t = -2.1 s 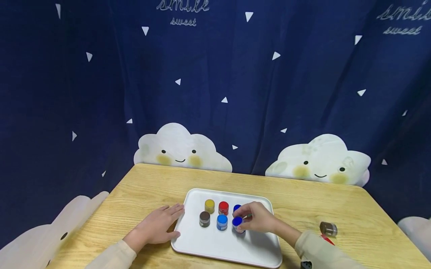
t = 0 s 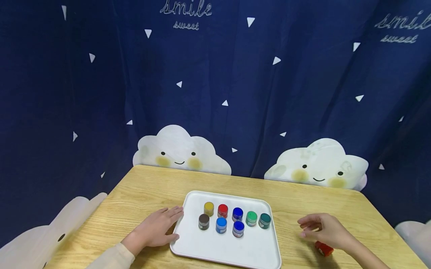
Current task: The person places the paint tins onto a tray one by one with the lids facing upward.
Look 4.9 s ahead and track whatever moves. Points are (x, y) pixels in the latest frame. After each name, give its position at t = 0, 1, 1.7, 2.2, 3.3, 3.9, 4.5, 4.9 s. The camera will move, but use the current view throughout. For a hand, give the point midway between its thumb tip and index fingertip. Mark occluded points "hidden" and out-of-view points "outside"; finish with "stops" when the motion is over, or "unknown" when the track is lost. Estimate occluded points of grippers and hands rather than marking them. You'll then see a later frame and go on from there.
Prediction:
red-lidded paint tin: (325, 247) (324, 247) (322, 248) (315, 249) (284, 236) (268, 228) (261, 229) (256, 229)
right hand: (301, 229) (320, 238) (317, 247) (311, 247) (282, 236) (268, 228) (261, 229) (256, 229)

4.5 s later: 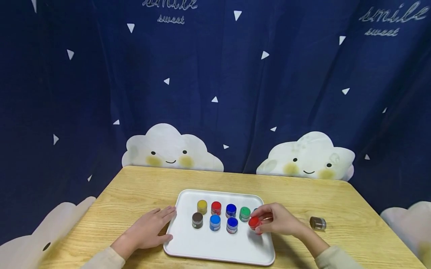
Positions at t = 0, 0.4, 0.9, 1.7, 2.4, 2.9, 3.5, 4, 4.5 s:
red-lidded paint tin: (255, 224) (250, 224) (248, 226) stops
right hand: (255, 224) (250, 224) (248, 226) (247, 227) (270, 216) (291, 212) (310, 214) (319, 219) (320, 222)

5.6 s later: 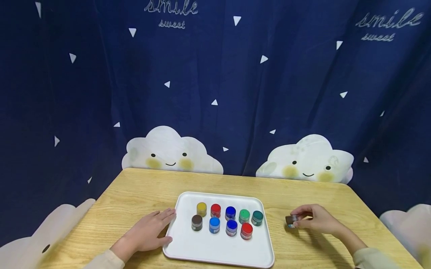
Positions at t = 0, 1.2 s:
brown-lidded paint tin: (292, 221) (265, 227)
right hand: (294, 219) (263, 227)

